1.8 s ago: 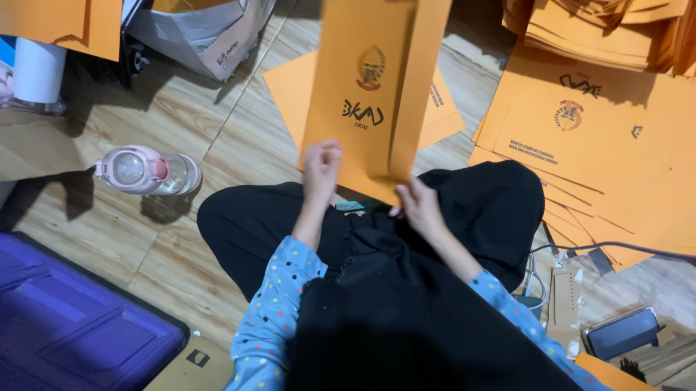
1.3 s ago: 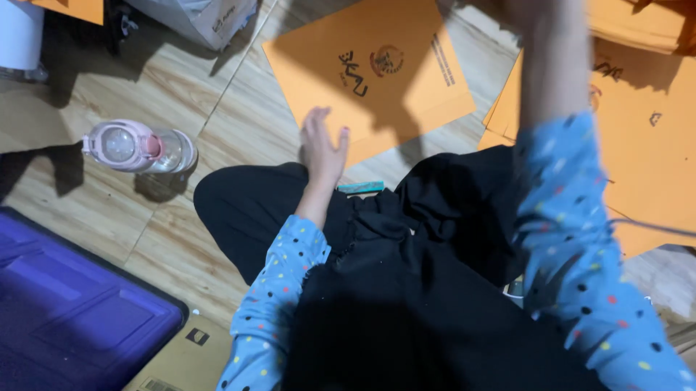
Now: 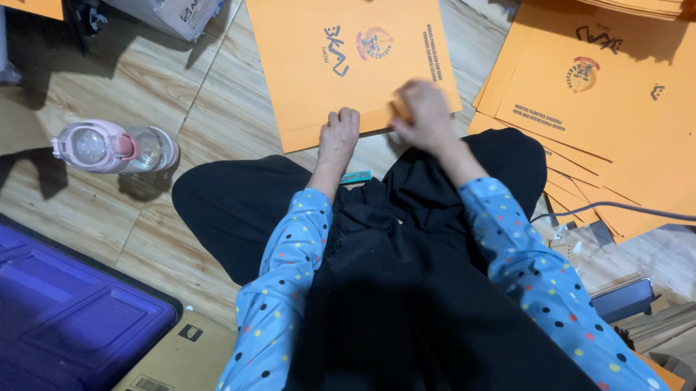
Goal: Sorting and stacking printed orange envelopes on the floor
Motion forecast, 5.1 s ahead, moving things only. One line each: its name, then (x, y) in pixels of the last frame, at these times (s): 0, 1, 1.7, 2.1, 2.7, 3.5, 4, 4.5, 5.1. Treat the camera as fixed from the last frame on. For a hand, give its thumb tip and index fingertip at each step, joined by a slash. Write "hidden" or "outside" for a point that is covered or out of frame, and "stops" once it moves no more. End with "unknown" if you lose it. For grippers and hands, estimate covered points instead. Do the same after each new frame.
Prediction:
small teal creasing tool: (356, 177) (356, 177) (356, 177) (356, 177) (356, 177) (366, 112) (408, 65) (473, 39) (312, 129)
left hand: (342, 123)/(347, 124) (339, 112)/(340, 105) (296, 131)/(279, 111) (288, 135)/(267, 117) (328, 128)/(320, 122) (312, 136)/(302, 127) (311, 136)/(291, 123) (312, 135)/(296, 130) (301, 128)/(298, 120)
right hand: (403, 110)/(411, 84) (377, 97)/(376, 98) (439, 85)/(443, 80) (441, 100)/(458, 86) (356, 166)/(359, 152) (369, 136)/(372, 119) (413, 84)/(418, 80) (475, 56)/(484, 52) (333, 138)/(329, 125)

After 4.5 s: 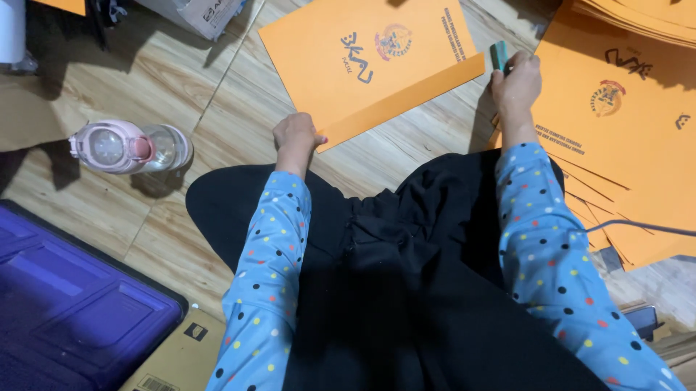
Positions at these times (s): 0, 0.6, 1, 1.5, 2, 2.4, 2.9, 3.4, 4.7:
orange printed envelope with folded flap: (372, 60) (371, 64) (373, 69) (375, 66) (320, 76) (326, 70) (362, 47) hidden hidden
small teal creasing tool: (499, 56) (333, 137) (313, 179) (329, 185) (347, 193) stops
flat orange printed envelope: (607, 98) (607, 98) (607, 98) (607, 98) (607, 98) (607, 98) (607, 98) (607, 98) (598, 82)
left hand: (326, 140)/(310, 134) (315, 132)/(312, 124) (310, 130)/(312, 128) (359, 145)/(352, 139) (369, 141)/(366, 146) (364, 157)/(358, 150) (269, 105)/(252, 98) (297, 105)/(280, 97) (349, 125)/(344, 107)
right hand: (497, 71)/(507, 68) (348, 146)/(345, 133) (336, 180)/(326, 168) (340, 189)/(356, 187) (365, 161)/(368, 148) (368, 154)/(368, 147) (434, 143)/(433, 128) unknown

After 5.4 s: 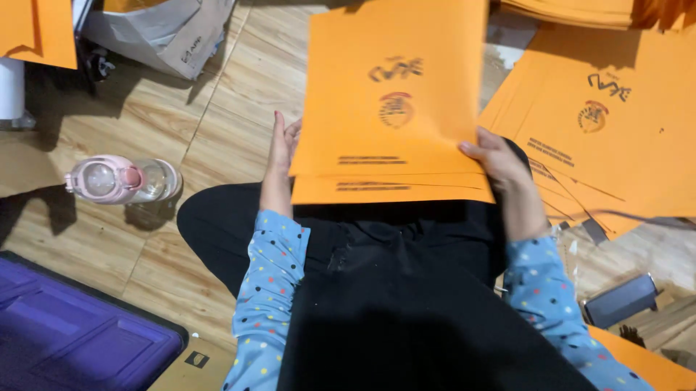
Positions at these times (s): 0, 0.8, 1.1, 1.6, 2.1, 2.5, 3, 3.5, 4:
flat orange printed envelope: (394, 92) (341, 80) (346, 83) (325, 94) (328, 100) (320, 100) (314, 104) (307, 107) hidden
flat orange printed envelope: hidden hidden hidden (412, 77) (406, 86) (400, 76) (431, 72) (481, 84) (331, 102)
flat orange printed envelope: (391, 191) (354, 172) (339, 183) stops
left hand: (278, 113)/(304, 119) (292, 137)/(281, 123) (285, 130)/(282, 129) (282, 134)/(270, 131) (280, 146)/(266, 141) (279, 148)/(265, 144) (271, 149)/(266, 144) (278, 146)/(270, 143) (248, 125)/(267, 145)
right hand: (454, 143)/(459, 124) (410, 123)/(421, 109) (421, 113)/(419, 108) (415, 116)/(425, 112) (403, 130)/(423, 118) (407, 120)/(420, 113) (502, 87)/(501, 70) (583, 111)/(592, 96) (415, 122)/(422, 114)

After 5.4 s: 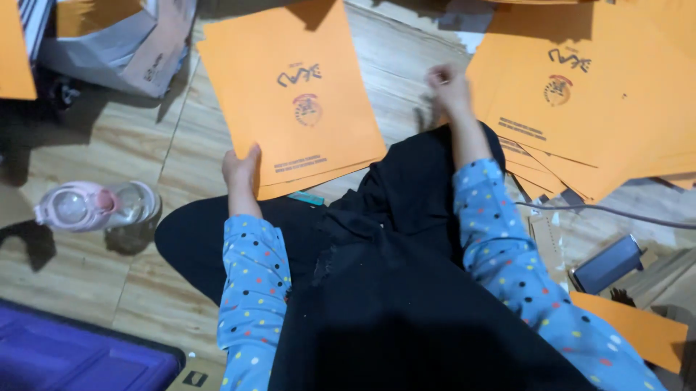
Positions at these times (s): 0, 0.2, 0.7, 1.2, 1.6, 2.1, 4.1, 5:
flat orange printed envelope: (299, 96) (297, 93) (298, 92) (294, 97) (228, 50) (228, 50) hidden hidden
flat orange printed envelope: (561, 85) (561, 85) (540, 75) (438, 87) (320, 105) (308, 133) hidden hidden
flat orange printed envelope: hidden hidden (599, 103) (599, 103) (599, 103) (599, 103) (326, 105) (313, 106)
left hand: (245, 143)/(248, 155) (261, 156)/(247, 153) (260, 156)/(245, 154) (262, 157)/(250, 150) (245, 127)/(256, 144) (252, 151)/(246, 150) (248, 143)/(232, 129) (255, 143)/(231, 133)
right hand: (433, 81)/(432, 79) (523, 97)/(561, 91) (553, 132)/(574, 130) (495, 143)/(494, 140) (395, 144)/(394, 138) (555, 122)/(597, 125) (427, 95)/(431, 89) (566, 149)/(621, 171)

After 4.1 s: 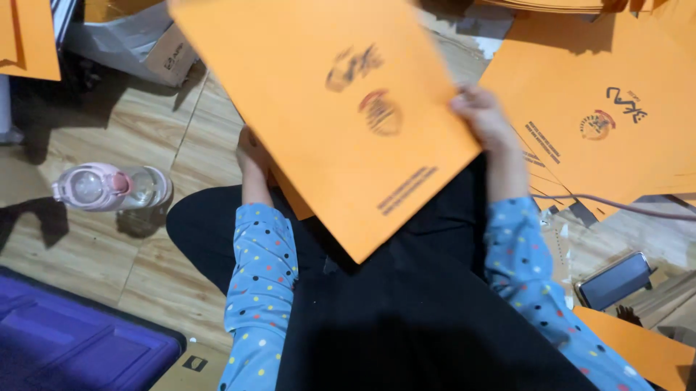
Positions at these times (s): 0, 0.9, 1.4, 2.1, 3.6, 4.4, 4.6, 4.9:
flat orange printed envelope: (348, 103) (333, 104) (334, 108) (331, 194) hidden hidden hidden hidden
flat orange printed envelope: (605, 117) (605, 117) (487, 110) (331, 100) hidden hidden hidden hidden
flat orange printed envelope: hidden hidden (557, 105) (557, 105) (323, 81) (347, 88) stops
flat orange printed envelope: hidden hidden (629, 123) (629, 123) (629, 123) (629, 123) (621, 110) (459, 106)
left hand: (264, 136)/(250, 122) (272, 137)/(248, 126) (270, 143)/(258, 136) (210, 134)/(256, 130) (222, 128)/(259, 132) (267, 144)/(256, 145) stops
right hand: (450, 99)/(454, 92) (586, 162)/(642, 187) unknown

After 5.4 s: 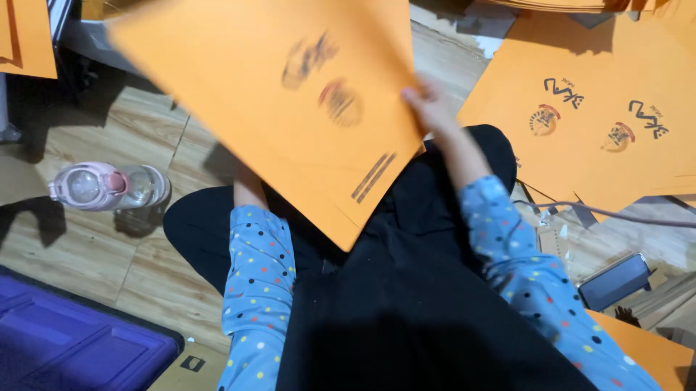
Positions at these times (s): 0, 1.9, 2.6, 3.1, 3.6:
flat orange printed envelope: (544, 109) (329, 83) (321, 110) stops
flat orange printed envelope: (629, 130) (629, 130) (629, 133) (622, 132) (576, 116)
left hand: (241, 117)/(251, 106) (221, 131)/(263, 133) (270, 142)/(255, 137) (269, 145)/(254, 139) (272, 148)/(258, 141)
right hand: (406, 88)/(414, 71) (411, 80)/(418, 75) (601, 169)/(630, 187) (616, 197)/(636, 205) (578, 177)/(589, 177)

